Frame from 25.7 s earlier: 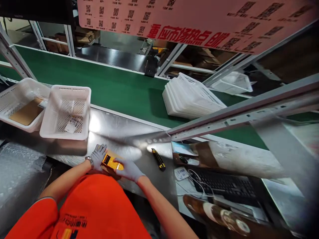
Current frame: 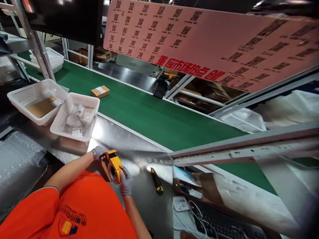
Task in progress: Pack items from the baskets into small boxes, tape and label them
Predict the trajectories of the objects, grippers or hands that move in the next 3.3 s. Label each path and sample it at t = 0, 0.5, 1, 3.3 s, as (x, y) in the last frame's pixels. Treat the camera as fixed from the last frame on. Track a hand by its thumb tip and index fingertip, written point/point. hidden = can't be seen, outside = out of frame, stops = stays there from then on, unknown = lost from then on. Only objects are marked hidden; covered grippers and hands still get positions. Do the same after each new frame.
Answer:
yellow tape dispenser: (114, 166) (114, 168) (113, 168) (145, 171)
left hand: (111, 151)/(107, 155) (102, 156)/(100, 157) (106, 155)/(104, 160) (83, 119)/(82, 120)
right hand: (120, 169)/(118, 167) (114, 176)/(115, 170) (113, 173)/(114, 168) (124, 159)/(124, 157)

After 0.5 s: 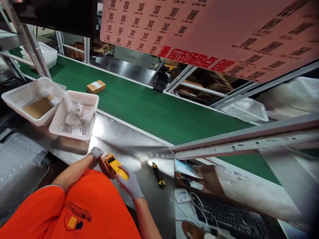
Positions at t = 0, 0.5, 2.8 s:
yellow tape dispenser: (116, 167) (115, 167) (147, 168)
small cardboard box: (106, 165) (106, 169) (112, 167)
left hand: (103, 154)/(101, 156) (107, 154)/(105, 158) (82, 118)/(81, 120)
right hand: (116, 175)/(117, 168) (115, 172)/(116, 166) (126, 158)/(126, 155)

